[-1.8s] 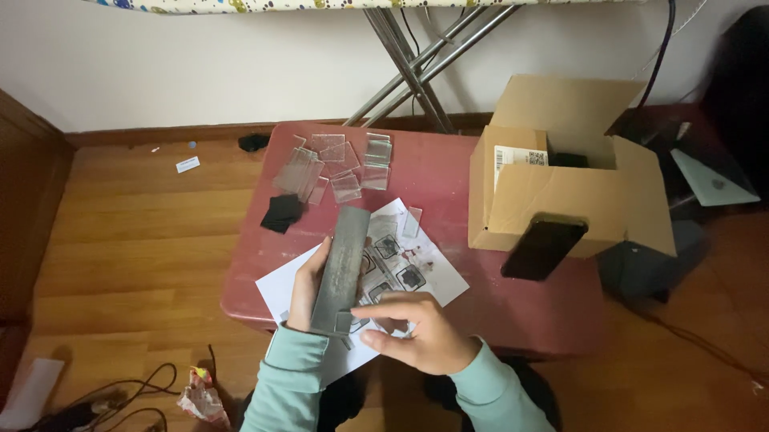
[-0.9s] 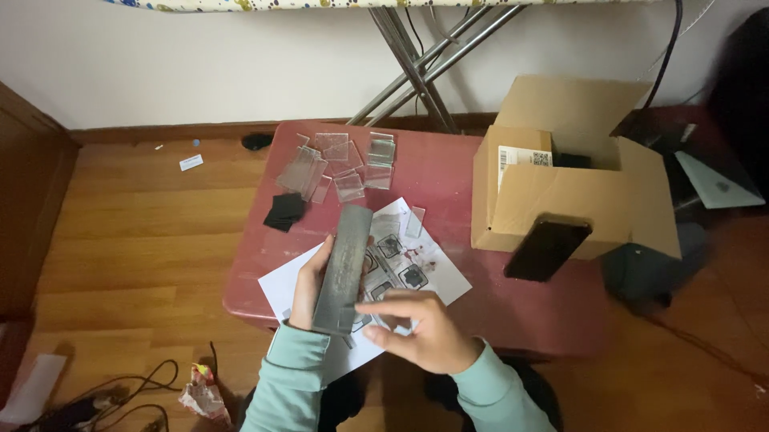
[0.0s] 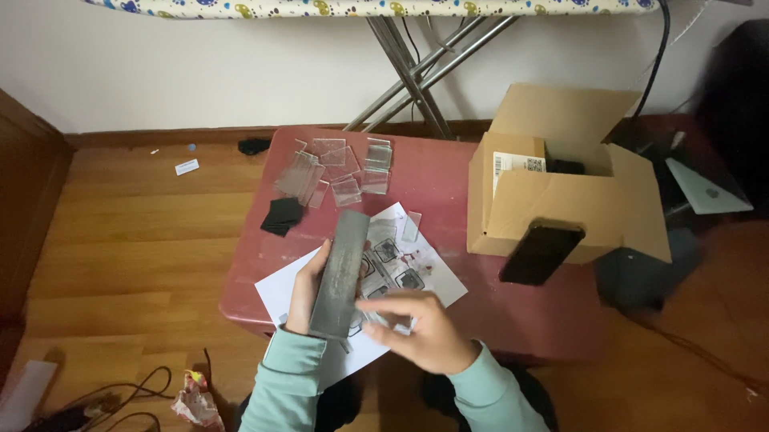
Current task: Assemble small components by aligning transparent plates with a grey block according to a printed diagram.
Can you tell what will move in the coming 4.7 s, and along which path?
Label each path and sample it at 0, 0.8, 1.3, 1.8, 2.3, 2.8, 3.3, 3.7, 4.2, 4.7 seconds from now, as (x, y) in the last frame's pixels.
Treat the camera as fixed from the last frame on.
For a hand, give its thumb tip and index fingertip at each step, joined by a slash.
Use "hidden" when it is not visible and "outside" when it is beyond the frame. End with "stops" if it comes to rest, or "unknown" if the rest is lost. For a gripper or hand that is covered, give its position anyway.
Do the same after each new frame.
small transparent plate: (362, 317) (363, 319) (370, 305) (369, 306) (359, 323) (359, 318) (364, 300) (358, 325) (359, 326) (371, 301)
left hand: (328, 238)/(369, 245) (327, 240)/(368, 245) (327, 239)/(369, 247) (326, 237)/(368, 245) (326, 239)/(369, 245) (327, 237)/(368, 246) (329, 237)/(355, 257) (332, 235)/(357, 262) (327, 239)/(369, 245) (329, 237)/(370, 247)
right hand: (363, 327)/(355, 307) (365, 332)/(357, 310) (372, 314)/(366, 294) (370, 317)/(364, 296) (364, 334)/(355, 313) (367, 330)/(358, 306) (370, 311)/(361, 286) (363, 335)/(354, 310) (367, 339)/(356, 317) (372, 313)/(364, 291)

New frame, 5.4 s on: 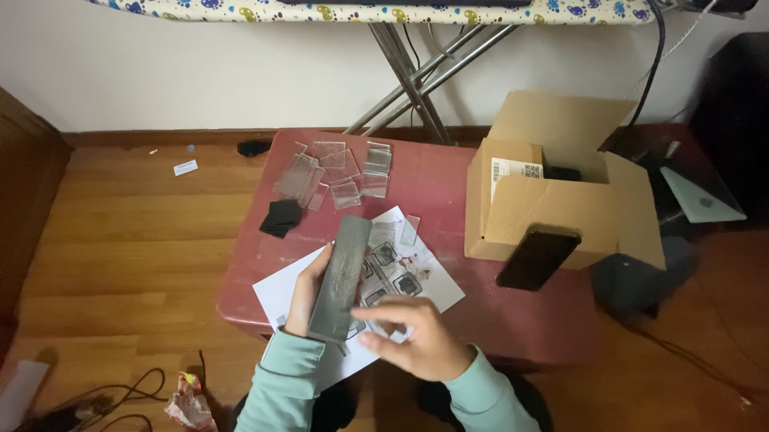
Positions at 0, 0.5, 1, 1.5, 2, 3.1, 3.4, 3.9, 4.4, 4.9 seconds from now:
small transparent plate: (357, 326) (363, 314) (364, 299) (355, 315) (354, 318) (371, 291) (368, 294) (354, 319) (360, 313) (369, 297)
left hand: (329, 241)/(370, 252) (333, 243)/(371, 252) (334, 243)/(373, 251) (333, 245)/(373, 254) (333, 241)/(373, 253) (338, 245)/(359, 264) (337, 242)/(367, 259) (334, 246)/(373, 255) stops
right hand: (360, 332)/(353, 311) (366, 324)/(358, 303) (368, 309)/(362, 289) (359, 326)/(352, 305) (362, 330)/(353, 306) (374, 301)/(369, 280) (373, 305)/(368, 284) (358, 330)/(350, 307) (363, 324)/(356, 301) (373, 307)/(368, 286)

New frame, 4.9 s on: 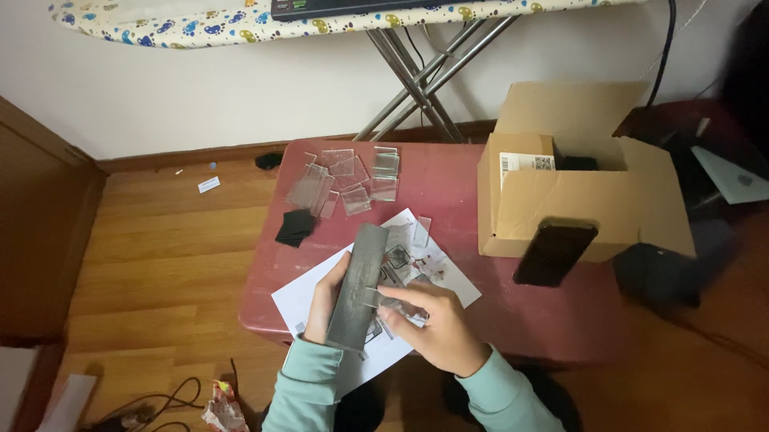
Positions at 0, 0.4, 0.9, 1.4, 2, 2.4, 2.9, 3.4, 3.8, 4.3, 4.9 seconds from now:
grey rectangular block: (357, 287) (357, 285) (355, 287) (355, 285) (355, 284) (354, 285) (355, 284) (340, 269) (348, 254) (358, 263) (346, 269)
small transparent plate: (380, 301) (372, 318) (379, 299) (371, 314) (368, 315) (378, 296) (369, 312) (419, 260) (419, 258) (415, 261) (381, 291)
left hand: (348, 253)/(386, 259) (345, 252)/(385, 257) (344, 250)/(383, 258) (343, 251)/(380, 256) (344, 251)/(382, 258) (343, 250)/(383, 257) (342, 248)/(381, 256) (334, 259)/(320, 232) (371, 270)/(321, 234) (381, 276)/(337, 244) (352, 284)/(341, 252)
right hand: (384, 312)/(378, 291) (375, 331)/(367, 307) (385, 308)/(380, 289) (374, 324)/(368, 302) (373, 325)/(367, 303) (381, 307)/(378, 285) (374, 322)/(369, 299) (421, 271)/(424, 252) (432, 262)/(414, 264) (432, 261)/(414, 258) (389, 302)/(383, 282)

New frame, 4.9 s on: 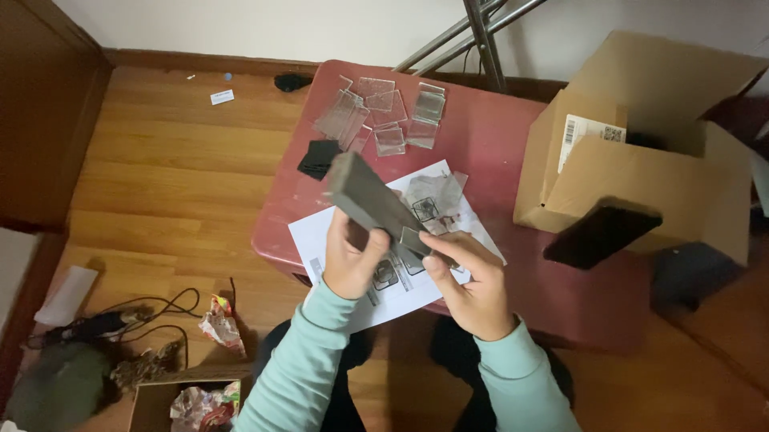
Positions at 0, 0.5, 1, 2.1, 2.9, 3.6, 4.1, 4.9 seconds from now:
grey rectangular block: (380, 212) (356, 201) (334, 193) (341, 192) (386, 215) (370, 201) stops
small transparent plate: (417, 244) (424, 240) (454, 226) (456, 223) (410, 233) hidden hidden hidden
left hand: (385, 229)/(376, 194) (343, 216)/(352, 190) (296, 189)/(332, 161) (320, 194)/(343, 176) (361, 216)/(388, 189) (339, 182)/(363, 185) (348, 182)/(365, 192) (352, 183)/(370, 188)
right hand: (424, 256)/(420, 234) (430, 251)/(425, 232) (457, 235)/(458, 213) (466, 229)/(461, 210) (420, 255)/(417, 227) (401, 272)/(391, 234) (390, 262)/(383, 221) (397, 264)/(395, 223)

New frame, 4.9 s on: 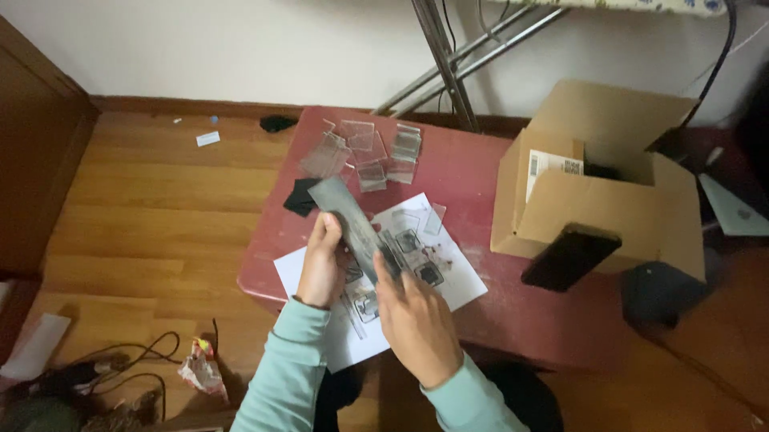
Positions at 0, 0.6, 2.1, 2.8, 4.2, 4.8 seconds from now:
grey rectangular block: (354, 229) (357, 232) (358, 228) (362, 237) (385, 241) (388, 247)
small transparent plate: hidden hidden hidden hidden (400, 236) (417, 240)
left hand: (333, 216)/(350, 221) (335, 216)/(350, 222) (338, 215)/(357, 222) (342, 222)/(360, 216) (370, 238)/(388, 217) (370, 240)/(394, 222)
right hand: (379, 293)/(375, 253) (388, 289)/(385, 253) (381, 277)/(379, 243) (386, 289)/(385, 252) (407, 260)/(404, 231) (418, 261)/(421, 230)

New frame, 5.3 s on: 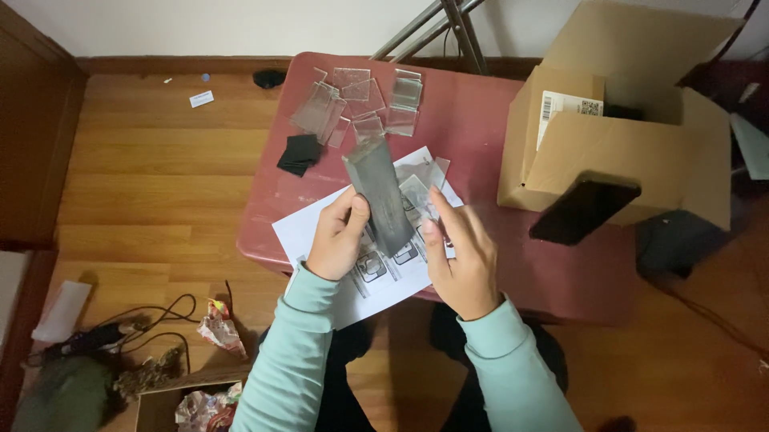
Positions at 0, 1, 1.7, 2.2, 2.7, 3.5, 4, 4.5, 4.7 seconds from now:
grey rectangular block: (380, 198) (386, 203) (409, 208) (437, 200) (463, 208) (453, 219) (448, 227) (440, 228) (441, 224)
small transparent plate: (419, 197) (423, 206) hidden hidden (441, 164) (417, 181) (415, 187) (409, 189) (409, 184)
left hand: (357, 196)/(382, 193) (374, 205)/(377, 186) (395, 227)/(390, 209) (385, 234)/(409, 224) (421, 279)/(422, 243) (398, 292)/(417, 243) (379, 264)/(398, 216) (348, 210)/(357, 221) (292, 198)/(356, 183)
right hand: (430, 222)/(432, 188) (400, 237)/(431, 191) (385, 243)/(409, 198) (424, 230)/(436, 188) (459, 230)/(457, 170) (457, 244)/(439, 180) (453, 246)/(434, 186) (447, 250)/(427, 186) (447, 248)/(428, 186)

